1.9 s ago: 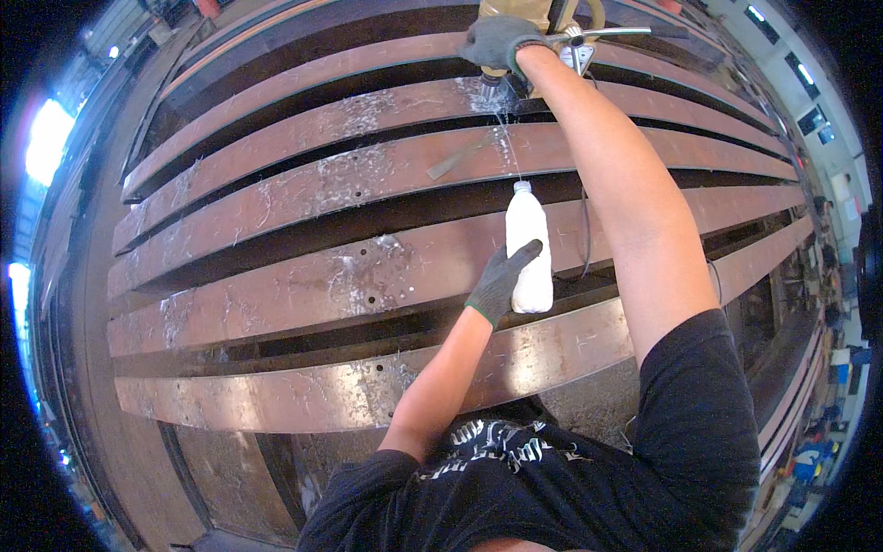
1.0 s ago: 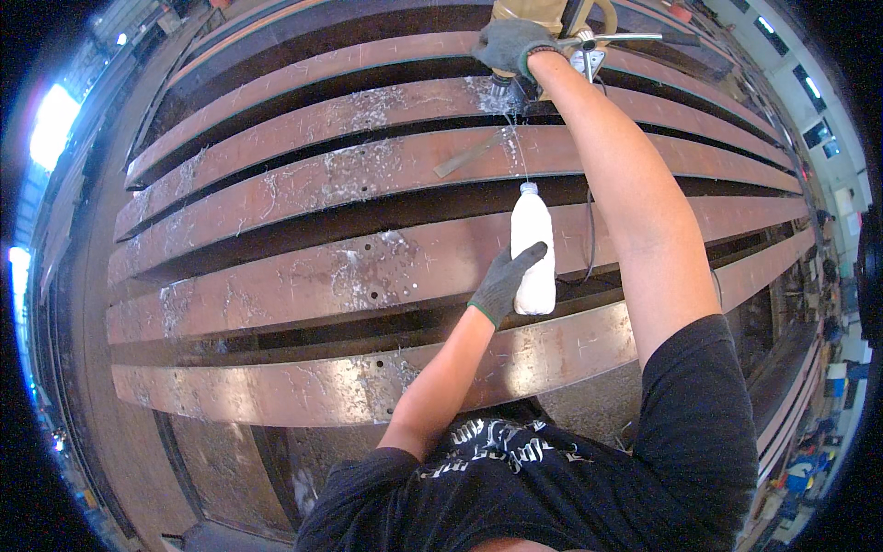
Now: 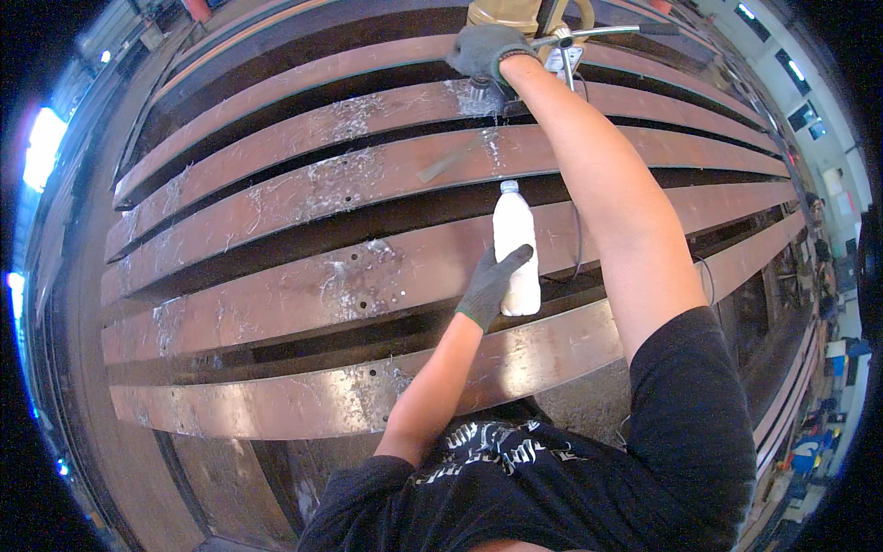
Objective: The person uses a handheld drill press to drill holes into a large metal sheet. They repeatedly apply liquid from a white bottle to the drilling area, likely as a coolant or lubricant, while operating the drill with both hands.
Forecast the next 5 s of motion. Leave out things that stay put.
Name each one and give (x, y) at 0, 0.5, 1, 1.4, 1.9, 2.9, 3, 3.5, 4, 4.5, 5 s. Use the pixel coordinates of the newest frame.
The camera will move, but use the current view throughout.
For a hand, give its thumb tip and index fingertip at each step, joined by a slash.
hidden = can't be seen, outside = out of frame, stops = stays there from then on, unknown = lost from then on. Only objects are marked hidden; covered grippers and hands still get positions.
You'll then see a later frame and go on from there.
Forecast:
white plastic bottle: (516, 248) (515, 250) (516, 251) (516, 251) (516, 252) (516, 256) (516, 256) (516, 253) (515, 253) (503, 253) (429, 231)
yellow magnetic drill press: (530, 30) (530, 33) (529, 34) (529, 33) (530, 34) (537, 37) (537, 37) (537, 36) (536, 39) (544, 32) (540, 51)
left hand: (529, 250)/(524, 243) (524, 249)/(523, 243) (525, 249)/(524, 248) (524, 250)/(523, 247) (527, 255)/(521, 244) (521, 255)/(515, 245) (521, 255)/(515, 245) (517, 248)/(515, 246) (517, 247)/(515, 247) (505, 256)/(499, 247) (444, 248)/(401, 229)
right hand: (454, 56)/(464, 48) (451, 57)/(463, 51) (451, 57)/(463, 54) (449, 57)/(463, 55) (451, 66)/(460, 54) (450, 68)/(455, 60) (449, 67)/(456, 60) (447, 65)/(459, 60) (447, 66)/(459, 60) (447, 67)/(460, 66) outside

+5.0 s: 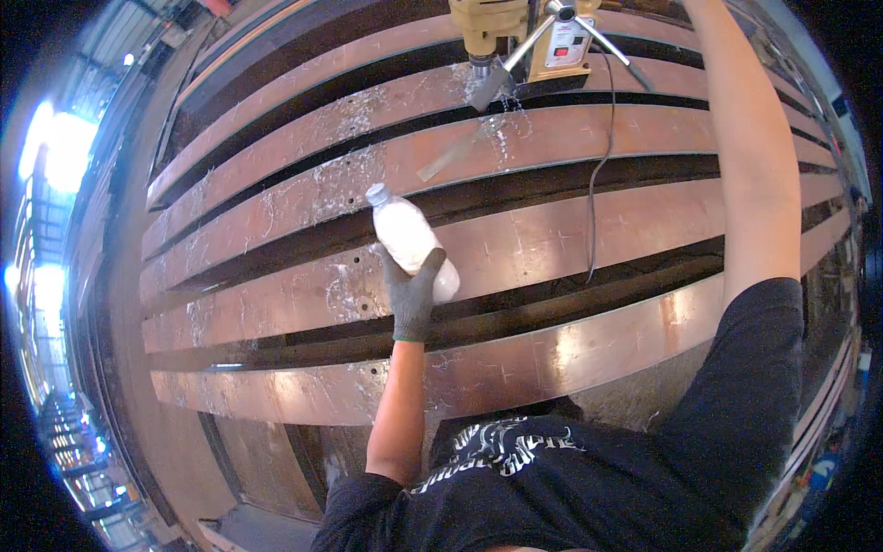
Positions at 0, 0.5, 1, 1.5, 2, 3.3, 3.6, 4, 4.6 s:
white plastic bottle: (411, 243) (473, 252) (499, 246) (536, 223) stops
yellow magnetic drill press: (535, 25) (507, 17) (529, 22) (527, 29) (525, 28) (527, 38) stops
flat metal scraper: (451, 155) (451, 155) (451, 155) (451, 155) (467, 136) (475, 89) (468, 90) (501, 104) (478, 108)
left hand: (440, 252)/(400, 231) (435, 260)/(373, 260) (447, 265)/(394, 256) (523, 286)/(495, 273) (456, 169)/(452, 156) (484, 110)/(478, 111) (478, 118)/(469, 121) (506, 106)/(485, 131) (480, 128)/(467, 135)

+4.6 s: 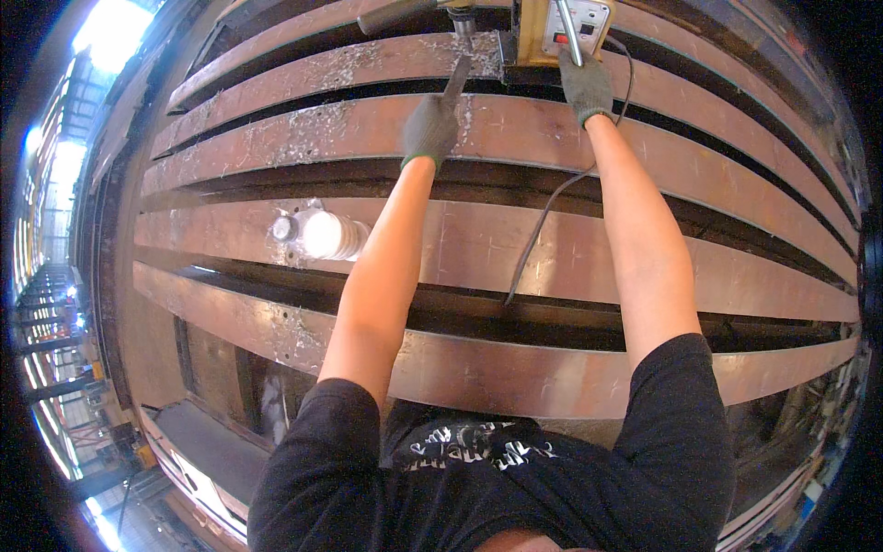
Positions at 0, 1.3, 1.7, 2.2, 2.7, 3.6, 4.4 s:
yellow magnetic drill press: (535, 17) (539, 17) (544, 2) outside outside (516, 18) (534, 47)
flat metal scraper: (454, 86) (387, 84) (386, 95) (384, 110) (382, 127) stops
left hand: (453, 106)/(443, 111) (399, 107)/(388, 108) (390, 60)/(341, 52) unknown
right hand: (563, 47)/(568, 56) (563, 53)/(577, 61) (573, 62)/(588, 76) (608, 53)/(611, 62) (607, 51)/(613, 56) (620, 76)/(637, 84) (619, 145)/(632, 136)

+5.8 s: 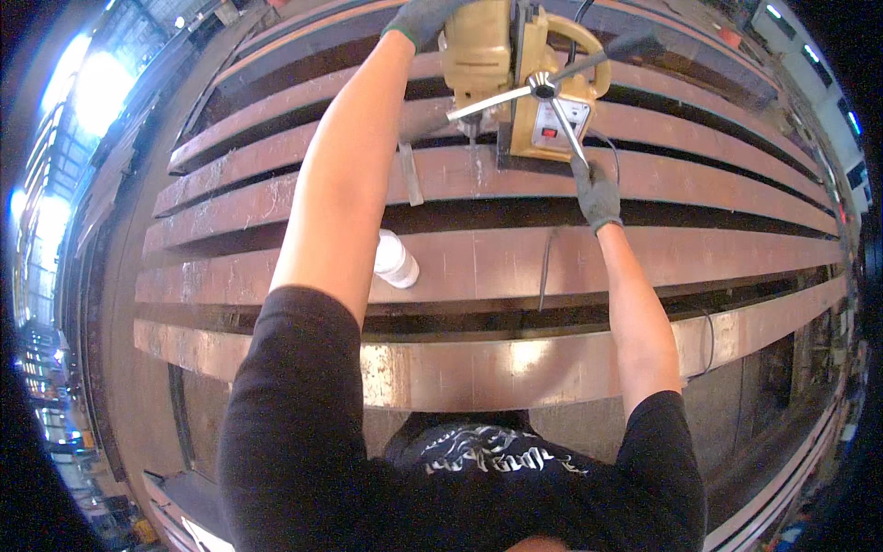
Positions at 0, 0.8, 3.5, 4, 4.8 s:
yellow magnetic drill press: (524, 80) (536, 142) (541, 163) (535, 131) (524, 125)
right hand: (574, 161)/(584, 168) (558, 178)/(572, 193) (615, 138)/(648, 165) (614, 151)/(639, 152) (615, 137)/(646, 152)

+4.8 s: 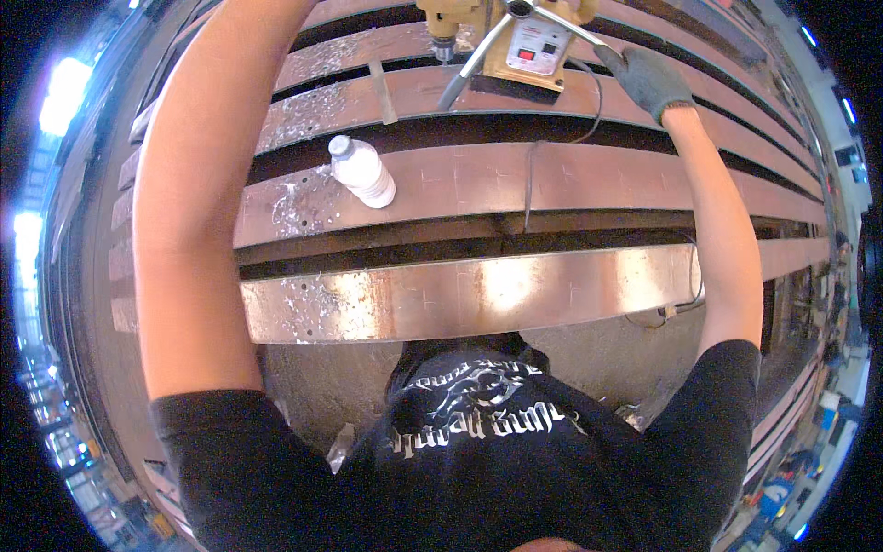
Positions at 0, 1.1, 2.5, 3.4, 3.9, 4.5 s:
white plastic bottle: (362, 171) (362, 171) (376, 164) (425, 212) (439, 218) (451, 208)
right hand: (599, 50)/(630, 69) (609, 35)/(647, 58) (353, 190)/(379, 147) (412, 198)/(426, 199) (422, 203)/(432, 205) (432, 192)/(439, 194)

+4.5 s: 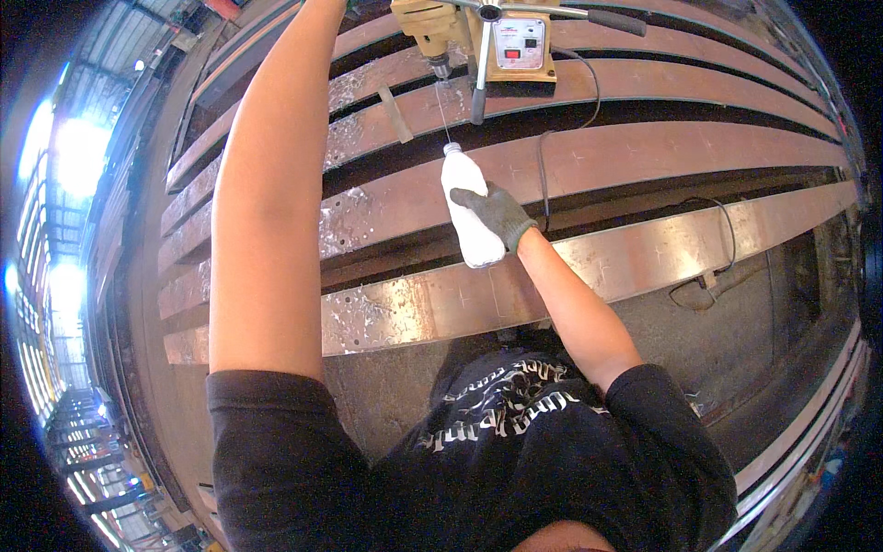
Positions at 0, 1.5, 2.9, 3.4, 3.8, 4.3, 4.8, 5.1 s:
white plastic bottle: (470, 207) (469, 220) (461, 265) stops
yellow magnetic drill press: (490, 28) (498, 28) (507, 41) (481, 44) (485, 44) (490, 44) (485, 50) (485, 33)
left hand: outside outside outside outside outside outside (410, 0)/outside (403, 4)/outside
right hand: (452, 196)/(461, 198) (452, 241)/(467, 199) (533, 78)/(548, 85) (567, 29)/(596, 34) (568, 10)/(593, 11) (578, 10)/(614, 17) (567, 6)/outside (502, 256)/(491, 209)

